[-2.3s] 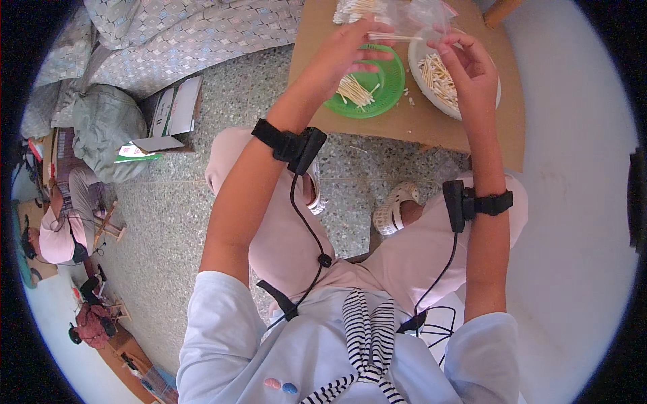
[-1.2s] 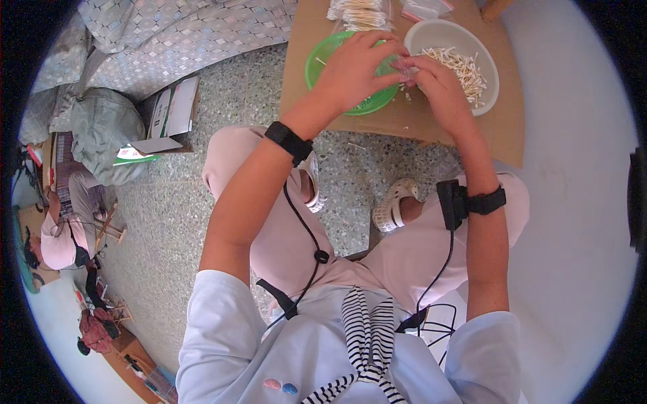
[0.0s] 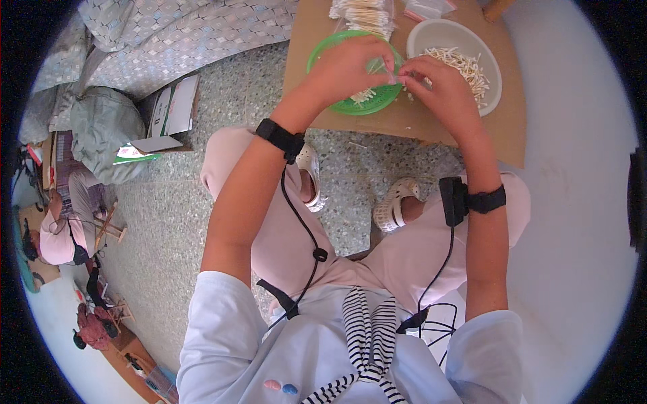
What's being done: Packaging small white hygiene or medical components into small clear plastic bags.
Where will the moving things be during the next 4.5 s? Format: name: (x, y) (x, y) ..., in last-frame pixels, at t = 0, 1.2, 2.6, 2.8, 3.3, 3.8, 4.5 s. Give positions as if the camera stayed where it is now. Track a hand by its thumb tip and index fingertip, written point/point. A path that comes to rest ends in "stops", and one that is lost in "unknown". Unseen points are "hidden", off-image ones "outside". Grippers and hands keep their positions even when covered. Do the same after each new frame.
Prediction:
cotton swab: hidden (444, 67) (414, 44) (414, 45) (415, 46) (422, 61) (421, 73)
left hand: (391, 78)/(382, 68) (410, 90)/(416, 36) (392, 49)/(386, 39) (392, 51)/(385, 41) (395, 54)/(388, 36) (386, 94)/(383, 43) (398, 101)/(402, 66)
right hand: (404, 81)/(404, 76) (441, 72)/(443, 65) (429, 51)/(426, 44) (430, 51)/(427, 43) (438, 54)/(433, 43) (441, 65)/(439, 59) (438, 69)/(442, 66)

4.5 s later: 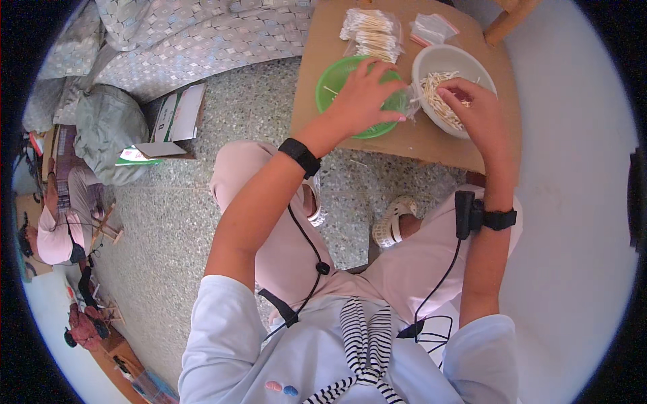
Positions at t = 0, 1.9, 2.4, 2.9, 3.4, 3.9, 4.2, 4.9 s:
small clear zip bag with cotton swabs: (402, 102) (413, 68) (396, 46) (402, 49) (400, 58) (409, 56) (408, 54) (399, 60)
cotton swab: (426, 95) (406, 75) hidden hidden hidden hidden hidden hidden
left hand: (402, 121)/(408, 88) (385, 66)/(389, 54) (371, 46)/(372, 38) (384, 58)/(384, 52) (390, 71)/(383, 73) (397, 75)/(388, 67) (391, 66)/(386, 60) (399, 78)/(389, 72)
right hand: (442, 92)/(445, 89) (435, 79)/(426, 70) (417, 75)/(423, 55) (404, 73)/(419, 42) (393, 82)/(401, 55) (405, 73)/(418, 56) (403, 72)/(410, 60) (399, 75)/(410, 66)

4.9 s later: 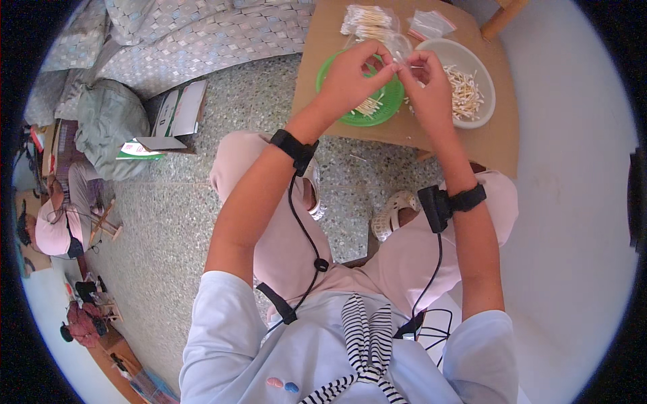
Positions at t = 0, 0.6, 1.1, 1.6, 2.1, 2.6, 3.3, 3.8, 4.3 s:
left hand: (396, 71)/(386, 66) (392, 62)/(389, 48) (383, 53)/(383, 38) (373, 50)/(368, 25) (376, 58)/(385, 32) (385, 56)/(376, 41) (381, 50)/(375, 28) (373, 51)/(374, 19) (380, 59)/(382, 49)
right hand: (397, 69)/(407, 61) (401, 65)/(407, 59) (394, 72)/(393, 72) (395, 65)/(399, 54) (392, 66)/(388, 60) (388, 68)/(390, 64) (411, 57)/(409, 54) (406, 58)/(403, 48) (413, 59)/(407, 58)

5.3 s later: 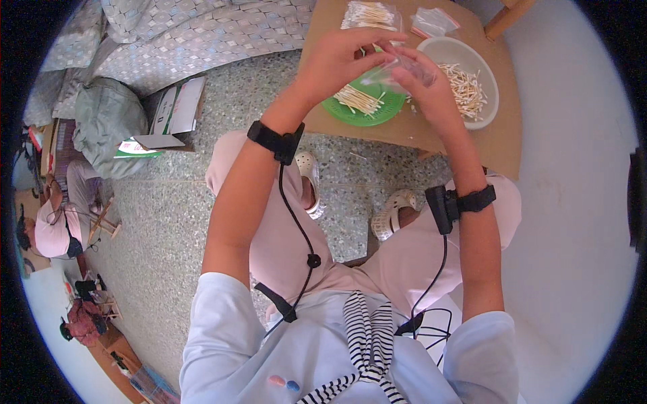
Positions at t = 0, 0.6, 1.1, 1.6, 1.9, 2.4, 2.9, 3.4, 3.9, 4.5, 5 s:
small clear zip bag with cotton swabs: (398, 69) (388, 56) (423, 83) (393, 83) (392, 80) (378, 77) (388, 46) (409, 52) (393, 73) (400, 71) (404, 79)
left hand: (386, 53)/(394, 28) (385, 40)/(391, 16) (403, 66)/(415, 47) (393, 69)/(406, 55) (389, 66)/(401, 54) (377, 51)/(385, 40) (353, 23)/(354, 12) (386, 62)/(388, 57) (390, 67)/(393, 49) (396, 66)/(379, 56) (397, 85)/(385, 84)
right hand: (397, 65)/(393, 52) (409, 63)/(400, 51) (400, 77)/(396, 63) (404, 73)/(396, 68) (397, 70)/(391, 69) (390, 70)/(387, 68) (417, 62)/(410, 62) (435, 55)/(426, 43) (418, 67)/(415, 57) (409, 86)/(412, 84) (413, 87)/(418, 74)

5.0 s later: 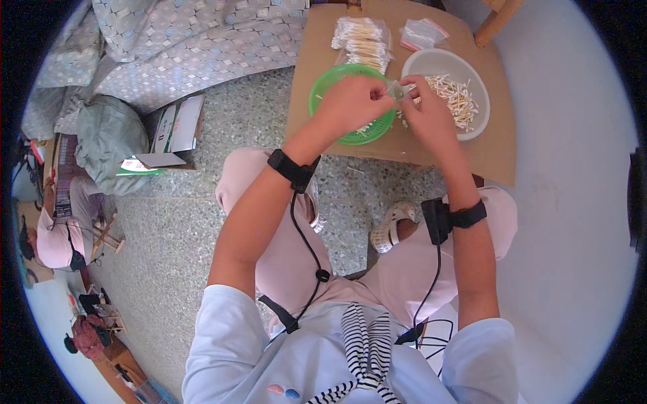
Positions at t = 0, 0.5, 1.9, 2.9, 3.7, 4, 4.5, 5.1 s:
small clear zip bag with cotton swabs: (396, 93) (387, 108) hidden (374, 114) stops
cotton swab: hidden hidden hidden (485, 131) (416, 83) (397, 60) (333, 70) (404, 78)
left hand: (389, 100)/(377, 99) (389, 105)/(372, 112) (423, 178)/(424, 149) (347, 176)/(357, 160) (400, 84)/(403, 85) (376, 65)/(379, 65) (310, 74)/(314, 78) (380, 95)/(378, 69)
right hand: (405, 100)/(409, 87) (434, 112)/(435, 91) (506, 165)/(498, 153) (480, 132)/(474, 125) (427, 73)/(423, 70) (407, 65)/(403, 63) (354, 73)/(352, 70) (425, 77)/(422, 71)

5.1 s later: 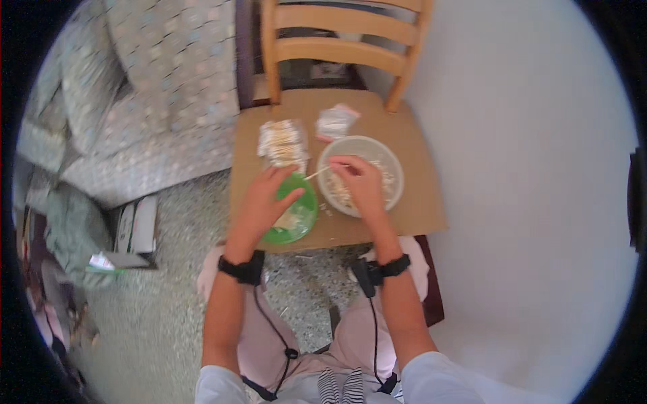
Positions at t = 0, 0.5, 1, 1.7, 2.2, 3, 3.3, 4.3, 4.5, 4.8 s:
small clear zip bag with cotton swabs: (301, 214) (301, 214) (294, 207) (297, 199) (292, 197) (296, 193) stops
cotton swab: (318, 173) (311, 193) (306, 183) (311, 186) (300, 189) hidden hidden hidden hidden hidden
cotton swab: hidden hidden hidden hidden hidden (336, 180) (337, 154) (311, 165) (307, 167) (324, 170)
left hand: (301, 193)/(296, 170) (296, 243)/(306, 214) (296, 211)/(290, 200) (298, 191)/(296, 194) (295, 177)/(300, 182) (282, 173)/(288, 172) (304, 176)/(304, 170) (295, 169)/(292, 166) (295, 172)/(296, 166) (315, 190)/(308, 158)
right hand: (335, 166)/(333, 161) (322, 185)/(319, 178) (321, 176)/(319, 170) (322, 176)/(318, 171) (306, 188)/(308, 183) (336, 188)/(337, 179) (333, 161)/(332, 154) (319, 173)/(321, 168) (324, 173)/(322, 166) (340, 166)/(337, 160)

